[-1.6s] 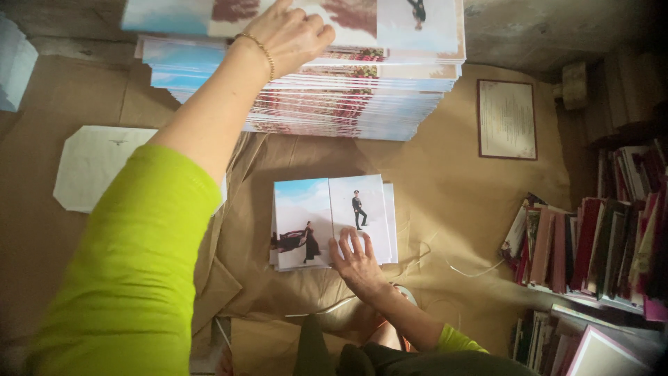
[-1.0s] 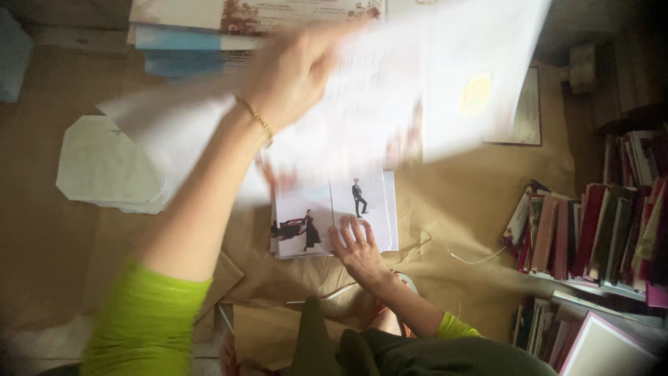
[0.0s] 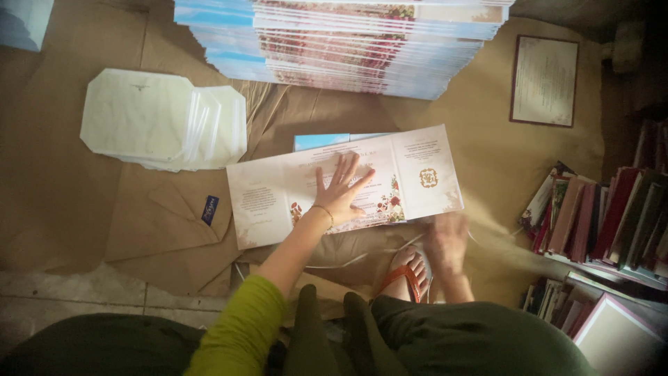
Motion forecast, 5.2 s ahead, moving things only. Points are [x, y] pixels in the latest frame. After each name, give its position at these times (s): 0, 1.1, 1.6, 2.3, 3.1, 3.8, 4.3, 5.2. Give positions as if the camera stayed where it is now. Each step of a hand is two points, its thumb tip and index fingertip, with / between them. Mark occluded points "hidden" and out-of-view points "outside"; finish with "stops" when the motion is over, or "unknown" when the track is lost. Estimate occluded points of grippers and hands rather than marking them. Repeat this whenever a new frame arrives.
gatefold wedding invitation card: outside outside outside outside [341, 96] [338, 170] [327, 185] [337, 189]
left hand: [366, 227]/[374, 171] [228, 172]/[228, 170] [339, 184]/[335, 153] [351, 118]/[353, 106] unknown
right hand: [425, 234]/[428, 213] [359, 220]/[354, 194] [360, 222]/[355, 195] [353, 230]/[348, 195] [354, 229]/[351, 194] [352, 233]/[358, 213] [406, 230]/[395, 202] [360, 228]/[350, 203]

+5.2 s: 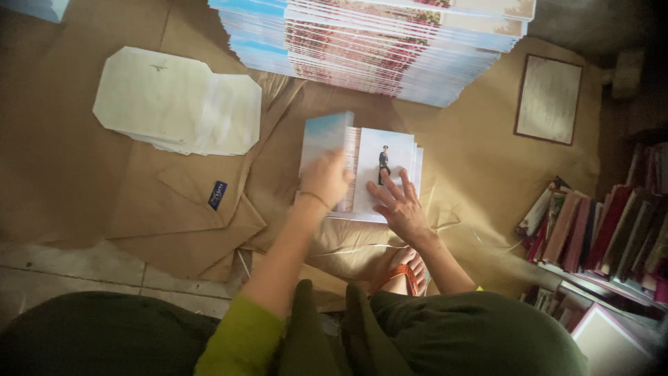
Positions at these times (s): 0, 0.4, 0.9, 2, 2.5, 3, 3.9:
gatefold wedding invitation card: outside outside outside outside [404, 35] [348, 165] [346, 173]
left hand: [342, 172]/[340, 155] [358, 183]/[358, 149] [384, 57]/[390, 41] outside [408, 91]/[432, 55] [341, 198]/[369, 183] [233, 150]/[232, 150]
right hand: [377, 210]/[370, 185] [374, 212]/[368, 184] [359, 209]/[355, 182] [361, 206]/[357, 176] [359, 203]/[357, 174] [386, 222]/[389, 216] [364, 211]/[360, 186]

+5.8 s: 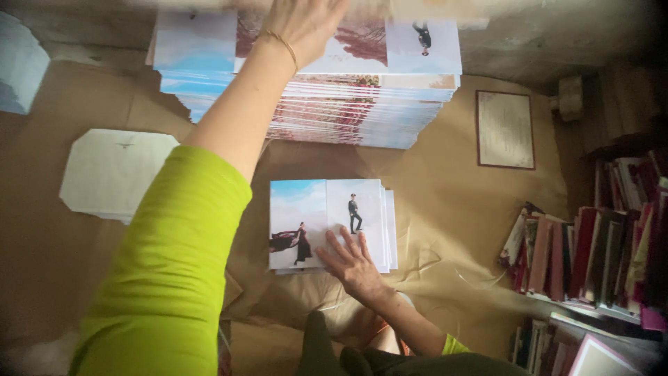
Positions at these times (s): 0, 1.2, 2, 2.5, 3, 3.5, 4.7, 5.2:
gatefold wedding invitation card: [334, 6] hidden [292, 244] [297, 248] [299, 251] [302, 246] [309, 247] hidden
gatefold wedding invitation card: [311, 42] [311, 42] hidden hidden hidden hidden hidden [294, 245]
right hand: [330, 269]/[319, 247] [338, 272]/[318, 253] [385, 283]/[393, 268] [322, 288]/[311, 264] [327, 286]/[317, 261] [324, 289]/[316, 258] [315, 296]/[300, 272] [316, 296]/[317, 270]

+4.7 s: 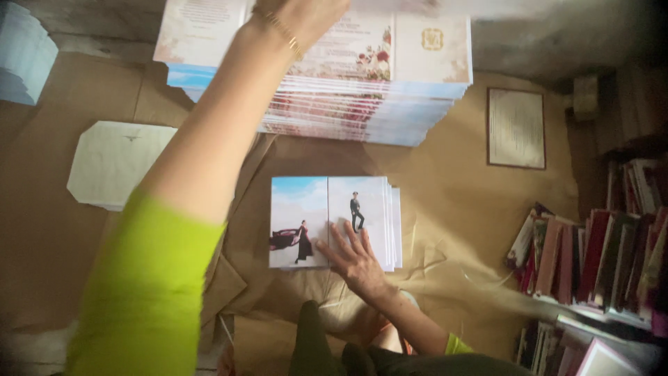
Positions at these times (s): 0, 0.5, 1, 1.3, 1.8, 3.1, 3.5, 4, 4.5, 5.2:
stack of folded invitation cards: [336, 225] [336, 225] [336, 225] [336, 225] [336, 225] [331, 239] [341, 250] [371, 208] [349, 227] [367, 259]
gatefold wedding invitation card: hidden [312, 219] [301, 228] [303, 228] [303, 229] hidden hidden hidden hidden hidden
right hand: [333, 269]/[319, 244] [334, 268]/[335, 243] [398, 272]/[394, 259] [345, 268]/[339, 240] [328, 273]/[324, 242] [353, 265]/[383, 225] [383, 259]/[378, 246] [408, 263]/[410, 252] [380, 273]/[381, 250] [367, 318]/[345, 251]

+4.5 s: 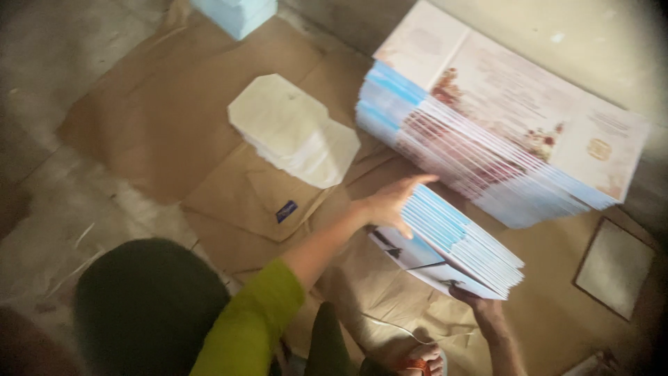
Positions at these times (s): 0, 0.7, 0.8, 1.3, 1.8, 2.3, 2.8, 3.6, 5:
stack of folded invitation cards: [447, 242] [479, 266] [457, 265] [476, 256] [457, 246] [476, 273] [457, 253] [492, 310] outside
left hand: [404, 242]/[428, 181] [422, 286]/[417, 232] [413, 281]/[410, 235] [414, 247]/[432, 208] [408, 250]/[427, 205] [413, 277]/[420, 235] [452, 282]/[468, 235] [472, 313]/[488, 300] unknown
right hand: [450, 292]/[457, 276] [495, 296]/[525, 237] [472, 310]/[501, 246] [478, 297]/[504, 269] [476, 280]/[496, 255] [476, 308]/[494, 259] [458, 292]/[464, 280] [508, 326]/[466, 312] outside

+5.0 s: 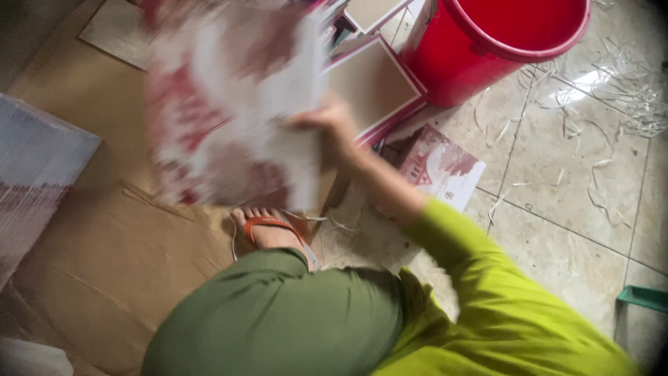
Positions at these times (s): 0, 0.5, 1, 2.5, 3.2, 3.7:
stack of folded invitation cards: [238, 104] [473, 160] [438, 184] hidden hidden hidden
gatefold wedding invitation card: hidden hidden hidden outside [155, 273] [164, 276]
right hand: [295, 122]/[288, 108] [544, 191]/[517, 181] [450, 211]/[445, 208] outside [193, 267]/[183, 268] [203, 275]/[166, 268]

